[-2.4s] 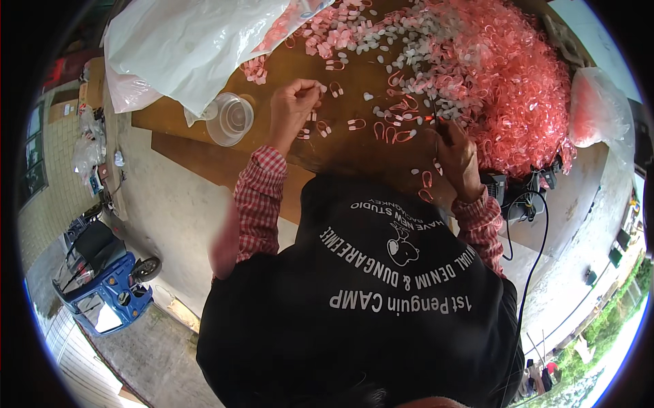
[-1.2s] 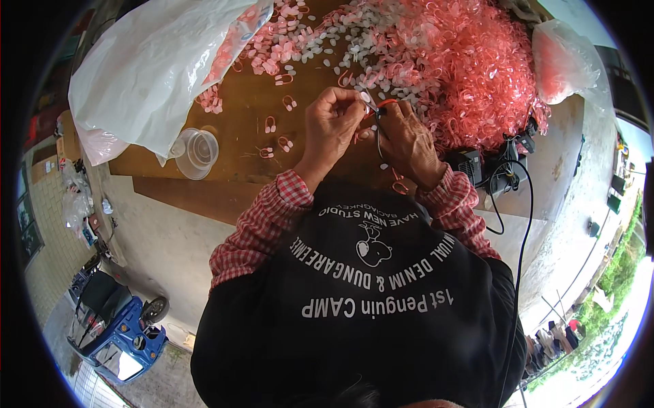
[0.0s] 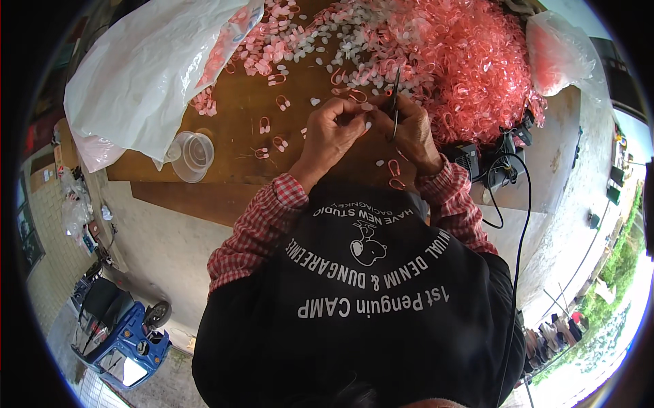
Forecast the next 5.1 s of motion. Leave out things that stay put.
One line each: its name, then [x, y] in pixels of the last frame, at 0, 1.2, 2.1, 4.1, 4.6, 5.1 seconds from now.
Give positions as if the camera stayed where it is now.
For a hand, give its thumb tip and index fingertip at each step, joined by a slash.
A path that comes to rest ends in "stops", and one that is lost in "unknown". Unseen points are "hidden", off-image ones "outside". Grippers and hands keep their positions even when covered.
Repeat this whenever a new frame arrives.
orange-handled scissors: [393, 100] [380, 112] [400, 104] [392, 104] [383, 124] [383, 127]
pink plastic loop with two tabs: hidden hidden hidden [361, 112] [348, 112] [351, 107]
left hand: [363, 117]/[364, 110] [371, 114]/[365, 113] [365, 122]/[364, 116] [358, 127]/[359, 106] [344, 114]/[346, 105] [347, 110]/[345, 100]
right hand: [371, 112]/[370, 106] [366, 133]/[387, 117] [380, 117]/[382, 118] [369, 118]/[365, 122] [368, 146]/[383, 131] [369, 146]/[381, 134]

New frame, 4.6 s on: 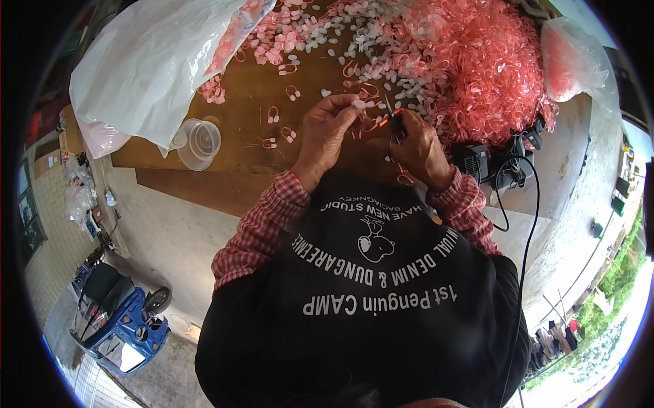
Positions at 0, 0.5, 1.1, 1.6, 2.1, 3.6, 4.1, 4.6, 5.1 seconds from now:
pink plastic loop with two tabs: [359, 105] [362, 101] [373, 106] [376, 103] [366, 105] [370, 96] [379, 98] [380, 96] [373, 100]
left hand: [355, 107]/[357, 98] [358, 104]/[357, 93] [367, 108]/[368, 100] [370, 107]/[372, 98] [371, 109]/[368, 95] [373, 109]/[367, 107] [382, 113]/[376, 108] [385, 109]/[379, 102] [375, 114]/[370, 109]
right hand: [377, 141]/[394, 127] [378, 141]/[392, 130] [367, 155]/[392, 128] [368, 144]/[393, 127] [383, 135]/[401, 132] [380, 140]/[400, 114] [381, 129]/[399, 111] [379, 127]/[401, 113] [386, 131]/[404, 131]

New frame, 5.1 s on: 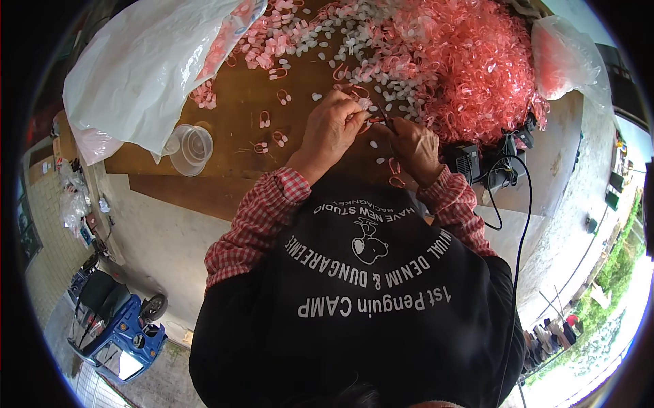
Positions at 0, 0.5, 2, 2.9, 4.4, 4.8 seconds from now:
orange-handled scissors: [387, 120] [400, 104] [442, 91] [389, 119] stops
pink plastic loop with two tabs: hidden hidden hidden [358, 104] [379, 108] [379, 103]
left hand: [366, 117]/[361, 112] [371, 127]/[370, 117] [348, 91]/[348, 81] [354, 115]/[354, 112] [370, 108]/[371, 103] [371, 108]/[371, 104]
right hand: [377, 133]/[396, 133] [376, 117]/[375, 113] [423, 92]/[418, 101] [375, 139]/[393, 121] [371, 144]/[396, 122] [378, 132]/[397, 124]

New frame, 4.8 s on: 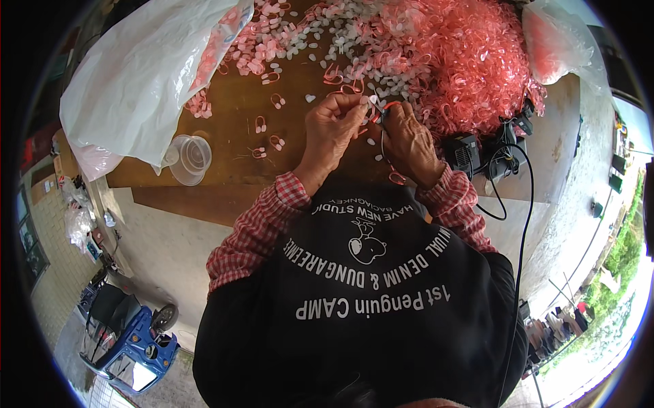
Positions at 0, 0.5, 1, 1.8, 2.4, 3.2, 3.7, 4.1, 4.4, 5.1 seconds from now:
orange-handled scissors: [383, 112] [381, 117] [387, 113] [375, 113] [401, 97] [430, 79] [406, 104] [365, 114] [366, 120] [380, 104]
left hand: [364, 105]/[364, 101] [363, 108]/[364, 110] [362, 110]/[357, 106] [369, 109]/[363, 104] [365, 112]/[367, 113] [351, 107]/[346, 95] [260, 124]/[260, 114] [278, 117]/[276, 113] [299, 125]/[294, 122] [352, 121]/[351, 117]
right hand: [373, 129]/[392, 120] [373, 129]/[389, 124] [372, 135]/[395, 121] [368, 127]/[388, 124] [373, 115]/[376, 103] [412, 92]/[414, 90] [402, 113]/[413, 108] [363, 127]/[370, 117] [360, 133]/[368, 124] [366, 116]/[366, 114]

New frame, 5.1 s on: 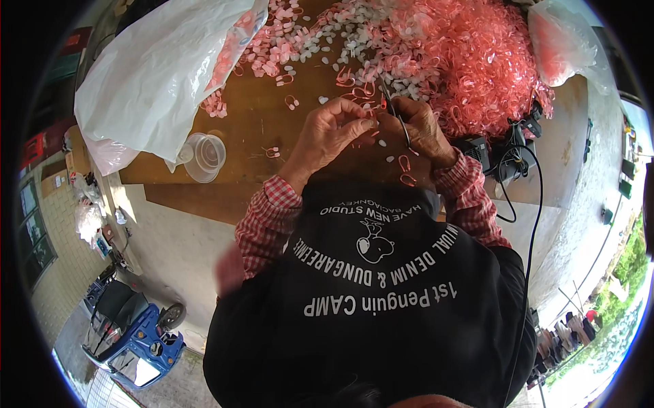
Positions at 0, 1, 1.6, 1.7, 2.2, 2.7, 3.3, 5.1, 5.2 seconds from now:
orange-handled scissors: [390, 106] [380, 123] [379, 124] [380, 125] [382, 122] [383, 121] [385, 127] [446, 89] [427, 89]
pink plastic loop with two tabs: [372, 116] [365, 119] [357, 112] [358, 111] [365, 106] [367, 106] [366, 110] [371, 122] [373, 117]
left hand: [363, 122]/[363, 118] [363, 127]/[365, 123] [343, 111]/[344, 104] [346, 112]/[346, 105] [358, 118]/[357, 112] [358, 116]/[357, 109] [356, 114]/[355, 108] [365, 131]/[361, 127] [365, 126]/[362, 121]
right hand: [377, 117]/[377, 116] [369, 153]/[381, 115] [368, 157]/[379, 124] [368, 156]/[379, 126] [371, 155]/[383, 124] [374, 143]/[395, 128] [376, 140]/[402, 143] [427, 92]/[426, 99] [412, 97]/[411, 100]

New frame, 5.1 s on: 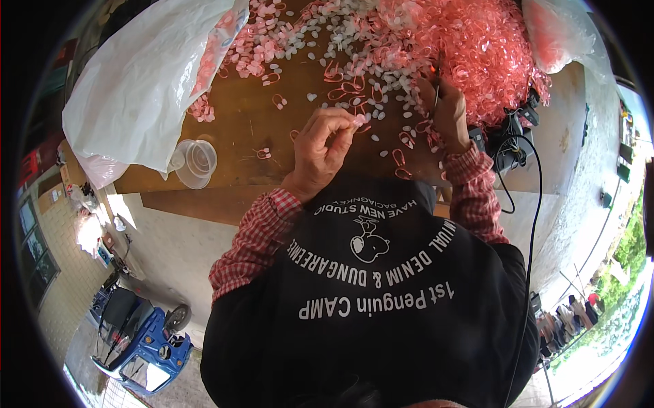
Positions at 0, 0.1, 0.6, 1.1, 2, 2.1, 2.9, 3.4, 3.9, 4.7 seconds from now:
orange-handled scissors: [438, 80] [418, 81] [395, 96] [396, 99] [374, 114] [375, 116] [386, 98] [418, 89] [419, 94] [359, 111]
pink plastic loop with two tabs: [294, 136] [294, 136] [294, 136] [294, 136] [294, 136] [294, 136] [294, 136] [294, 136] [294, 136] [333, 102]
pink plastic loop with two tabs: hidden hidden [368, 109] [358, 101] [365, 95] [364, 96] [367, 108] hidden hidden hidden
left hand: [356, 130]/[351, 126] [355, 124]/[351, 120] [360, 120]/[360, 106] [358, 117]/[354, 113] [362, 112]/[362, 106] [360, 112]/[361, 106] [359, 116]/[362, 116] [330, 107]/[329, 105] [258, 149]/[254, 139] [330, 112]/[331, 107]
right hand: [418, 84]/[417, 91] [403, 91]/[402, 94] [376, 108]/[375, 107] [374, 122]/[393, 104] [370, 129]/[387, 124] [371, 128]/[388, 127] [369, 110]/[369, 104] [399, 101]/[400, 96] [413, 105]/[424, 100] [352, 144]/[363, 104]

